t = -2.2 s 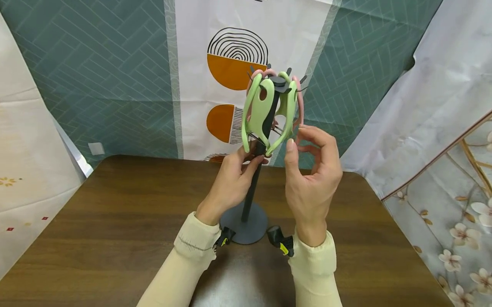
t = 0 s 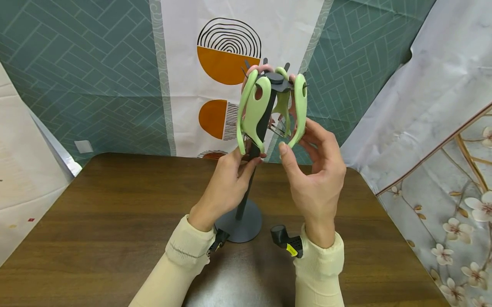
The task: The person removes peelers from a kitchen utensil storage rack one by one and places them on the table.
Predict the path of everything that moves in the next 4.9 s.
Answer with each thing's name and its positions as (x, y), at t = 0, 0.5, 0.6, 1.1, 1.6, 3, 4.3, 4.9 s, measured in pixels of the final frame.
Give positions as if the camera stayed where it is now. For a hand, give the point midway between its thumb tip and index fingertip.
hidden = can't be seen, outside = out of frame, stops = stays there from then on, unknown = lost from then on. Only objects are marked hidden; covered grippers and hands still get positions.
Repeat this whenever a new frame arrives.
green peeler: (300, 114) (315, 111) (316, 112) (324, 116) (319, 123) (298, 145) (286, 156) (284, 159)
right hand: (290, 132) (301, 131) (301, 131) (311, 132) (309, 135) (292, 153) (283, 164) (281, 167)

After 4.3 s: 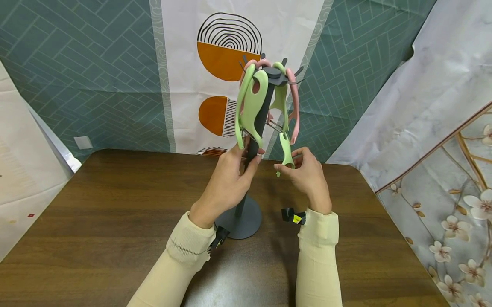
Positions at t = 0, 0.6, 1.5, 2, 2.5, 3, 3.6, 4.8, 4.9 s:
green peeler: (286, 153) (284, 157) (281, 164) (279, 168) (278, 172) (276, 175) (275, 179) stops
right hand: (283, 162) (281, 165) (277, 173) (276, 176) (275, 178) (273, 181) (272, 186) stops

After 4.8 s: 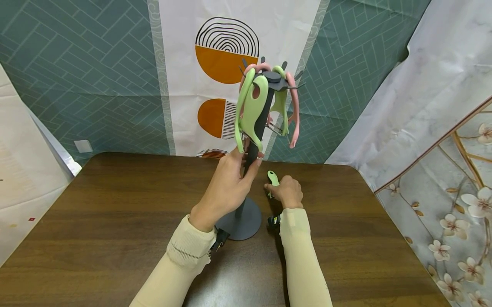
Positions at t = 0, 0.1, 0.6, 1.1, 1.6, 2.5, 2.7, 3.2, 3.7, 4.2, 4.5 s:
pink peeler: (296, 109) (296, 109) (296, 109) (296, 109) (296, 109) (312, 122) (314, 123) (321, 121) (330, 119) (333, 118) (338, 118)
dark gray utensil rack: (253, 152) (253, 152) (253, 152) (253, 152) (257, 154) (262, 154) (264, 154) stops
left hand: (259, 153) (259, 155) (258, 157) (258, 156) (262, 155) (266, 154) (265, 153) (268, 162) stops
right hand: (270, 189) (271, 186) (287, 145) (312, 126) (302, 127) (306, 136) (307, 138) (312, 139) (319, 138) (322, 137) (326, 137)

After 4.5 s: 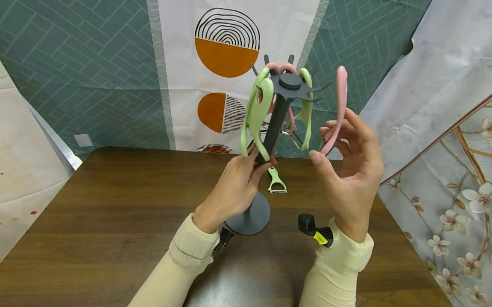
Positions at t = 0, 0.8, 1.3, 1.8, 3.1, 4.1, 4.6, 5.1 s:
pink peeler: (340, 113) (343, 114) (338, 116) (332, 119) (326, 127) (325, 130) (325, 131) (321, 135)
right hand: (327, 133) (330, 131) (324, 131) (319, 134) (314, 141) (315, 144) (314, 146) (312, 148)

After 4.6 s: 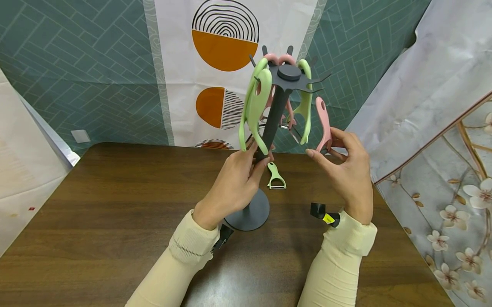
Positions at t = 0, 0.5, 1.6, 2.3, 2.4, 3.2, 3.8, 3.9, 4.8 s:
pink peeler: (325, 127) (321, 131) (314, 140) (312, 142) (312, 142) (310, 144) stops
right hand: (314, 142) (312, 144) (306, 152) (304, 155) (304, 155) (302, 157) stops

